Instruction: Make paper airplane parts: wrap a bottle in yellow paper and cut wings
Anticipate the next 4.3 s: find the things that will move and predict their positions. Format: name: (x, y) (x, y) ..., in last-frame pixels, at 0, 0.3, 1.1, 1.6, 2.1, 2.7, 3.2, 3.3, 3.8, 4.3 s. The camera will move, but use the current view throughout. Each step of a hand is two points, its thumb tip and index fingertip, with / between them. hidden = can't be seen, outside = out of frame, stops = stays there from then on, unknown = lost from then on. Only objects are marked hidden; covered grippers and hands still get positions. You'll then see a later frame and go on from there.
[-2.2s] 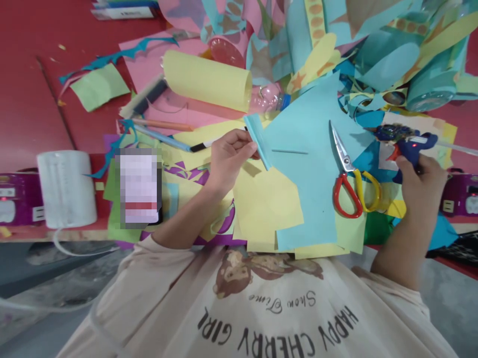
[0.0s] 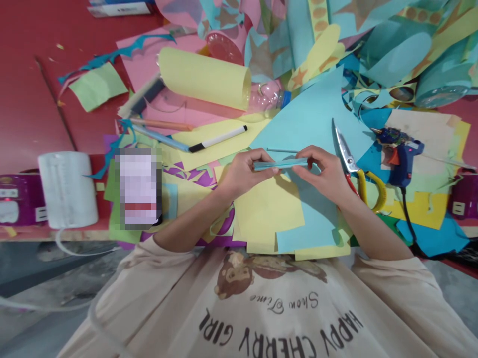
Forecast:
left hand: (284, 172)/(272, 170) (283, 172)/(274, 174) (282, 172)/(276, 173) (285, 176)/(286, 169) (285, 175)/(285, 168) (287, 173)/(282, 167) (284, 174)/(287, 150) (283, 173)/(285, 149) (282, 172)/(284, 154) (284, 175)/(284, 162)
right hand: (294, 167)/(298, 167) (289, 173)/(293, 172) (287, 173)/(291, 176) (289, 171)/(292, 174) (289, 171)/(292, 175) (289, 170)/(293, 172) (289, 170)/(293, 172) (289, 170)/(294, 170) (294, 167)/(295, 168) (294, 169)/(296, 155)

